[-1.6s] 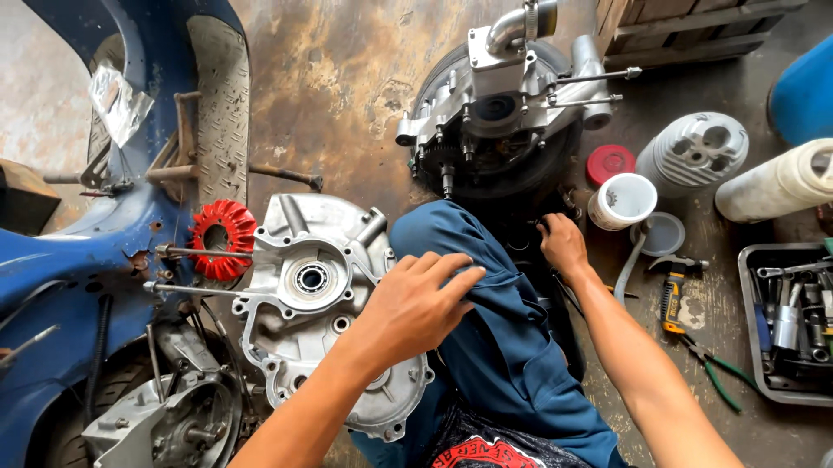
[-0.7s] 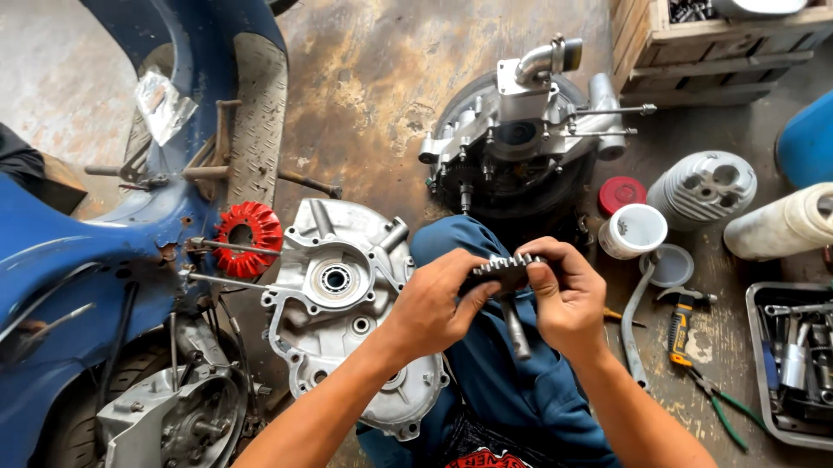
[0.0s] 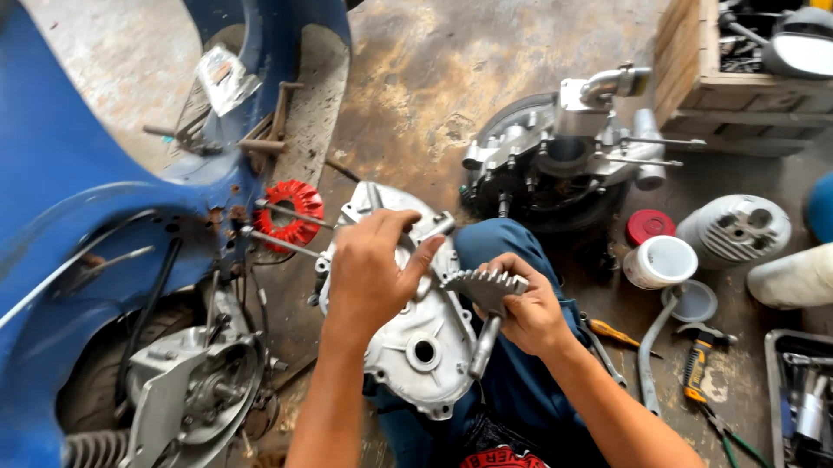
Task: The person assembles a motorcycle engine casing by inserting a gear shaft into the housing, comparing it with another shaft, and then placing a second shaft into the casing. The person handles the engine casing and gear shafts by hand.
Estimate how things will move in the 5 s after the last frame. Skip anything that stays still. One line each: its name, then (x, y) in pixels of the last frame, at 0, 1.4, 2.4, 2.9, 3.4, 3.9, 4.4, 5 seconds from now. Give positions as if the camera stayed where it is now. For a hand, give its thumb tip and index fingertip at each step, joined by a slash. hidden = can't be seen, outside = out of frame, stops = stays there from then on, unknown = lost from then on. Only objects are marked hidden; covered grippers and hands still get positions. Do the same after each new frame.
silver engine casing half: (406, 307) (407, 296) (398, 295) (397, 295) (395, 292) (395, 293) (397, 302) (406, 298)
toothed sector gear shaft: (488, 294) (391, 337) (379, 346) (373, 354) (372, 355) (370, 353) (398, 363) (374, 348)
left hand: (442, 243)/(420, 220) (328, 340)/(351, 331) (324, 338)/(345, 350) (325, 336)/(345, 350) (322, 339)/(344, 348) (323, 341)/(345, 347) (336, 343)/(336, 324) (338, 338)/(354, 337)
right hand: (499, 289)/(496, 275) (391, 346)/(383, 320) (378, 340)/(383, 325) (371, 342)/(383, 331) (365, 346)/(380, 334) (364, 348)/(379, 330) (384, 386)/(418, 357) (383, 403)/(383, 353)

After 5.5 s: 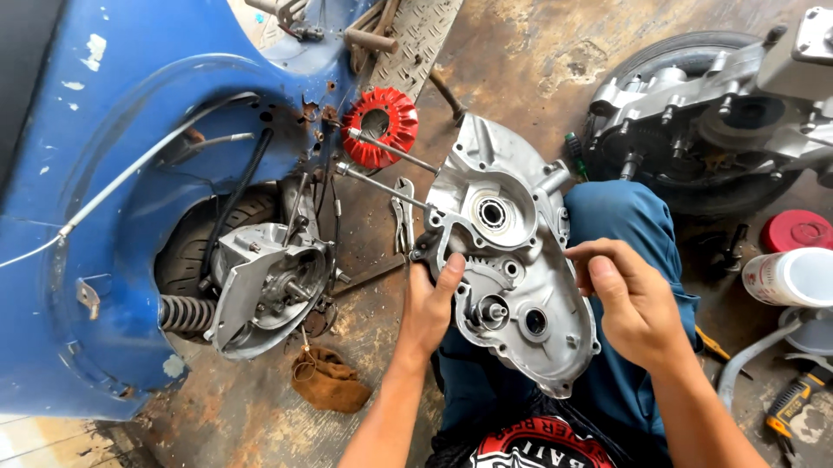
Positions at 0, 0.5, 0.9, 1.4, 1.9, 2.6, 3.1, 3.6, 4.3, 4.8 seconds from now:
silver engine casing half: (508, 256) (516, 255) (530, 214) (552, 205) (537, 197) (540, 204) (540, 206) (538, 209) (548, 206) (546, 196)
toothed sector gear shaft: (485, 289) (491, 294) (497, 256) (525, 241) (510, 245) (507, 255) (507, 254) (511, 253) (510, 241) (526, 288)
steel coil spring: hidden hidden hidden (744, 260) (535, 311) (506, 299) (503, 299) (510, 295) (493, 288) (520, 287)
left hand: (458, 264)/(457, 259) (463, 267)/(456, 232) (457, 229)/(462, 239) (490, 216)/(487, 195) (468, 231)/(466, 197) (464, 245)/(473, 206) (468, 242)/(474, 203) (475, 242)/(476, 212) (478, 218)/(488, 196) (481, 227)/(483, 201)
right hand: (597, 264)/(570, 258) (812, 254)/(781, 245) (664, 286)/(691, 264) (723, 277)/(763, 241) (509, 332)/(545, 275) (475, 316)/(523, 272) (491, 315)/(505, 267) (469, 301)/(534, 273) (470, 303)/(489, 265) (527, 291)/(486, 235)

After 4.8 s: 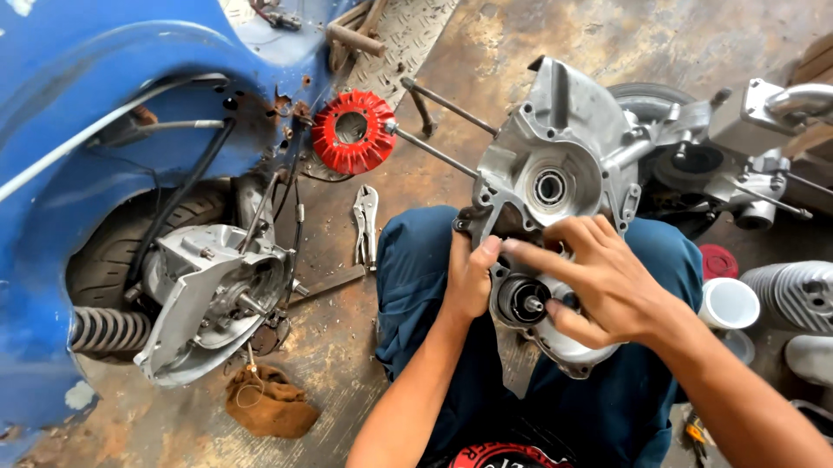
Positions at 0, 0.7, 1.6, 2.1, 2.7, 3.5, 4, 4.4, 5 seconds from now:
silver engine casing half: (557, 213) (555, 222) (560, 220) (553, 220) (551, 207) (680, 171) (668, 293) (668, 206) (667, 191)
toothed sector gear shaft: (531, 302) (534, 299) (540, 303) (540, 299) (548, 312) (556, 328) hidden hidden hidden
steel coil spring: (525, 300) (520, 299) (530, 299) (527, 294) (529, 304) (550, 300) (531, 285) (519, 276) (513, 254)
left hand: (493, 237)/(489, 212) (498, 236)/(493, 209) (512, 233)/(503, 208) (507, 229)/(494, 207) (510, 252)/(482, 208) (520, 319)/(515, 203) (548, 293)/(535, 225) (478, 278)/(503, 219) (449, 218)/(491, 197)
right hand: (550, 303)/(513, 245) (579, 278)/(562, 266) (503, 300)/(539, 272) (502, 302)/(530, 272) (509, 324)/(536, 273) (652, 227)/(652, 268) (650, 248)/(661, 292) (653, 231)/(645, 275) (659, 237)/(658, 275)

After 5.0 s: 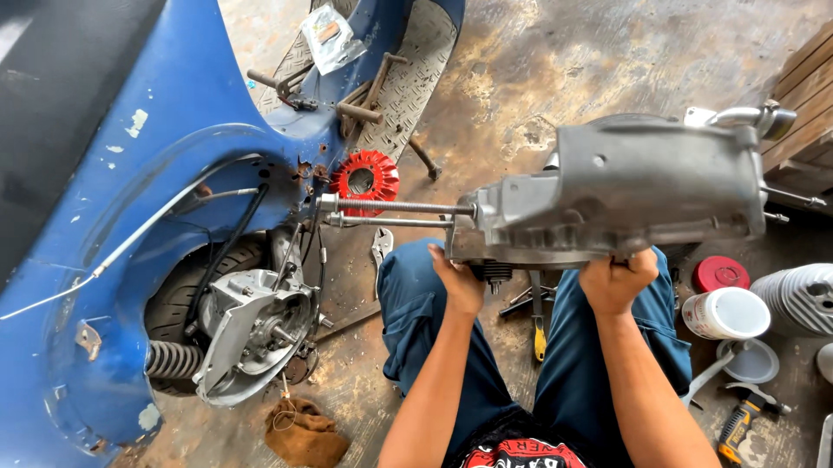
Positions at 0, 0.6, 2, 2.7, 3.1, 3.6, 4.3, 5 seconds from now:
silver engine casing half: (609, 202) (596, 228) (585, 214) (570, 185) (577, 194) (573, 223) (562, 216) (585, 184)
toothed sector gear shaft: hidden hidden hidden hidden hidden (497, 309) (510, 296) (527, 281)
steel coil spring: (492, 270) (488, 284) (487, 273) (496, 271) (497, 273) (495, 293) (492, 298) hidden
left hand: (432, 246)/(469, 224) (420, 257)/(469, 206) (485, 289)/(459, 242) (490, 291)/(493, 268) (494, 291)/(494, 269) (481, 289)/(482, 296) (474, 295)/(483, 285) (460, 249)/(534, 247)
right hand: (612, 242)/(615, 275) (599, 253)/(608, 285) (604, 249)/(617, 289) (513, 282)/(623, 229) (513, 284)/(628, 241) (537, 288)/(619, 264) (590, 264)/(598, 241) (569, 183)/(557, 192)

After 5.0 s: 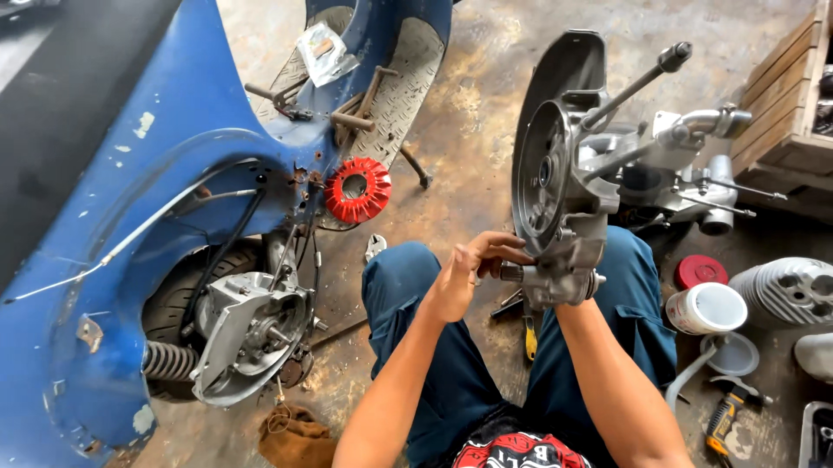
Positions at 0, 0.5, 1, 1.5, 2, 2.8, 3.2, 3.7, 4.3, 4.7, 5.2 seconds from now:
silver engine casing half: (568, 182) (570, 181) (560, 185) (543, 188) (536, 183) (538, 181) (551, 181) (549, 203) (573, 229) (575, 216) (526, 189)
toothed sector gear shaft: (515, 273) (525, 271) (518, 269) (529, 267) (523, 265) (517, 285) (498, 296) (491, 307) (495, 306) stops
steel coil spring: hidden hidden hidden hidden hidden (507, 276) (490, 281) (484, 289) (485, 298) (488, 301) (500, 291)
left hand: (452, 244)/(522, 241) (522, 293)/(527, 259) (529, 280)/(525, 261) (530, 273)/(531, 252) (525, 271)/(527, 252) (463, 260)/(456, 231) (455, 252)/(442, 234) (459, 265)/(474, 240) (437, 264)/(462, 240) (445, 270)/(474, 254) (501, 295)/(488, 265)
right hand: (555, 183)/(544, 192) (583, 259)/(571, 265) (600, 294)/(588, 300) (598, 307)/(587, 315) (546, 225)/(538, 236) (569, 214)/(557, 231) (580, 212)/(577, 235) (574, 229)/(582, 240) (580, 239)/(590, 231) (585, 233)/(587, 236) (572, 210)/(594, 220)

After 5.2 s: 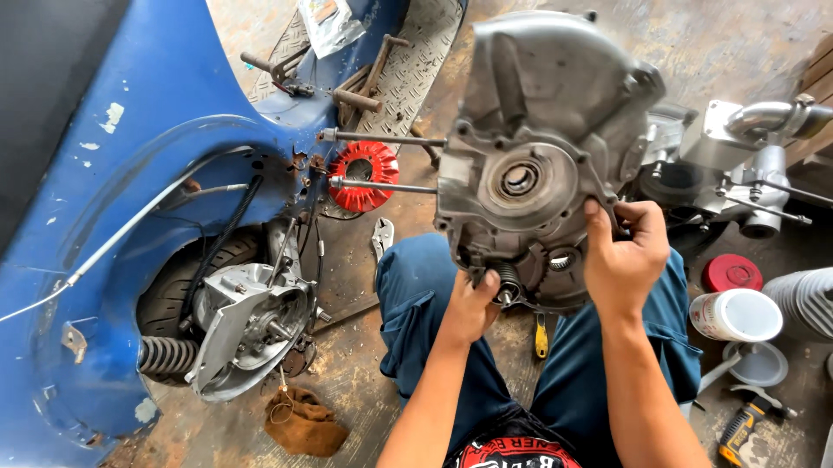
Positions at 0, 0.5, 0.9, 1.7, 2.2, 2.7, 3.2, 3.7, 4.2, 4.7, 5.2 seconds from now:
silver engine casing half: (540, 175) (534, 203) (538, 206) (549, 198) (546, 197) (545, 195) (548, 195) (533, 200) (523, 206) (527, 209) (520, 237)
toothed sector gear shaft: (506, 296) (546, 280) (551, 279) (535, 298) (526, 299) (526, 297) (537, 294) (527, 295) (519, 285) hidden hidden
steel coil spring: (506, 282) (521, 290) (524, 289) (528, 292) (519, 291) (520, 290) (520, 293) (519, 292) (513, 284) (504, 299) (495, 313)
left hand: (507, 287)/(494, 255) (494, 272)/(504, 270) (472, 232)/(497, 215) (491, 237)/(495, 213) (484, 238)/(485, 213) (483, 236)/(486, 213) (464, 237)/(489, 221) (462, 249)/(484, 226) (493, 255)/(476, 223) (480, 245)/(473, 222) (475, 250)/(475, 237)
right hand: (589, 200)/(613, 212) (595, 201)/(617, 211) (596, 201)/(623, 210) (632, 310)/(610, 285) (578, 340)/(588, 321) (546, 354)/(540, 333) (492, 301)/(535, 269) (491, 289)/(531, 270) (493, 284)/(526, 266) (483, 296)/(519, 289) (473, 305)/(514, 307)

